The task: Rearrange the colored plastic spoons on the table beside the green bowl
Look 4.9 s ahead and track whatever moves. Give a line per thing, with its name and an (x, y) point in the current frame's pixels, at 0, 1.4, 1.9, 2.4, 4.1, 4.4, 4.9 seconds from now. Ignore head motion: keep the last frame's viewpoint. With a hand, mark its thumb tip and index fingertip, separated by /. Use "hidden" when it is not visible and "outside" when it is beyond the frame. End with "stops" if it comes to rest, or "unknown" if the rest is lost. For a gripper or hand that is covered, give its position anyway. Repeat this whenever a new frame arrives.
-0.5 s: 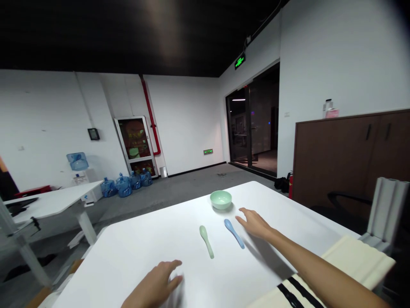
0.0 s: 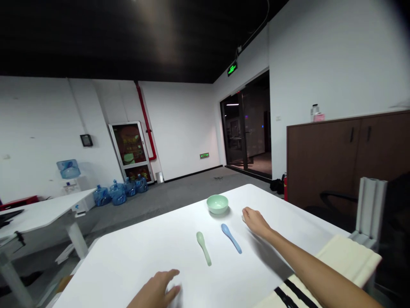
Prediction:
beige plastic spoon: hidden (250, 223) (250, 223) (250, 223) hidden (234, 222) (245, 225)
right hand: (244, 211)/(244, 217) (256, 234)/(255, 228) stops

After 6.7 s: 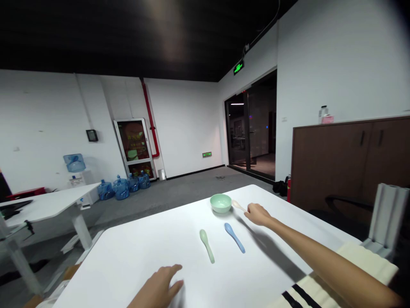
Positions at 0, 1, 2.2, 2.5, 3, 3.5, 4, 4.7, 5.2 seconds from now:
beige plastic spoon: (242, 208) (226, 207) (222, 206) (221, 206) (241, 206) (250, 225) (252, 227) (251, 225) (249, 223)
right hand: (247, 214)/(250, 216) (229, 205)/(233, 206) (224, 204)/(227, 204) (222, 206)/(225, 204) (245, 213)/(250, 220) (257, 233)/(258, 232) (250, 220)/(256, 223) (257, 230)/(256, 229) (253, 228)/(256, 230)

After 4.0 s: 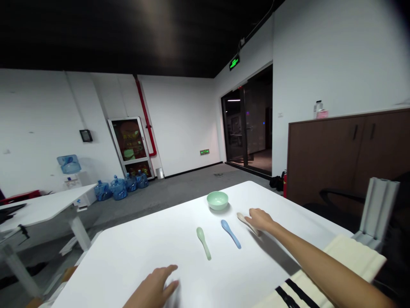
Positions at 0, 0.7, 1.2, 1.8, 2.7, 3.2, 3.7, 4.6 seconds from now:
beige plastic spoon: (247, 223) (246, 222) (244, 219) (240, 219) (240, 219) (240, 219) (240, 220) (245, 221)
right hand: (246, 217)/(252, 219) (253, 227)/(252, 226) (249, 225)/(251, 226) (243, 224)/(248, 226) (244, 224)/(247, 225) (243, 225)/(247, 226) (243, 225)/(247, 225) (249, 228)/(251, 225)

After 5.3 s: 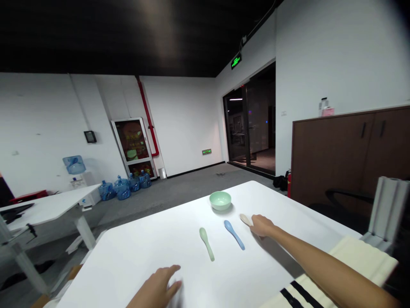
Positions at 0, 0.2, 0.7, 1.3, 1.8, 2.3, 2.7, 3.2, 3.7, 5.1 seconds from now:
beige plastic spoon: (249, 222) (249, 222) (245, 223) (245, 223) (245, 223) (245, 223) (245, 223) (245, 223) (248, 224) (222, 204)
right hand: (251, 228)/(254, 225) (250, 227)/(254, 224) (248, 222)/(253, 223) (241, 217)/(246, 217) (240, 224)/(241, 220) (242, 229)/(243, 225) (246, 223)/(249, 223) (249, 221)/(254, 223) (256, 232)/(256, 229) (223, 204)/(226, 203)

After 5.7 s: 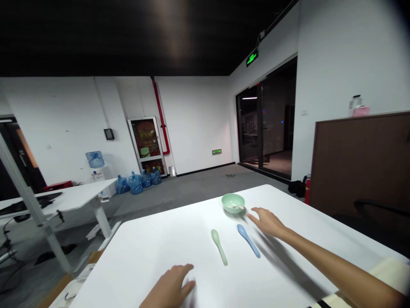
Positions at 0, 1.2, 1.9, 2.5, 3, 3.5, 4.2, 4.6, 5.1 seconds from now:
beige plastic spoon: (238, 207) (234, 203) (265, 227) (265, 230) (229, 235) (227, 240) (229, 243) stops
green plastic spoon: (219, 246) (219, 246) (219, 246) (219, 246) (219, 246) (219, 246) (240, 231) (251, 223) (266, 228)
right hand: (248, 214)/(251, 210) (236, 204)/(239, 203) (272, 235)/(273, 237) (270, 236)/(271, 233) (235, 241)/(238, 245) (235, 250)/(235, 251) unknown

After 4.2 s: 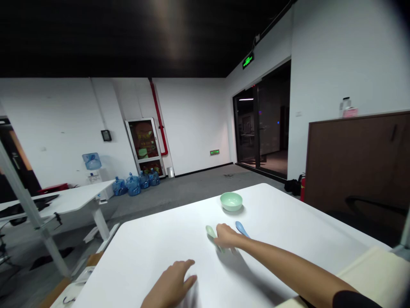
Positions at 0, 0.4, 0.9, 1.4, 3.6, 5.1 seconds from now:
beige plastic spoon: (228, 238) (229, 239) (229, 239) (229, 239) (227, 237) (240, 200)
green plastic spoon: (239, 226) (248, 219) (262, 224) (264, 226) stops

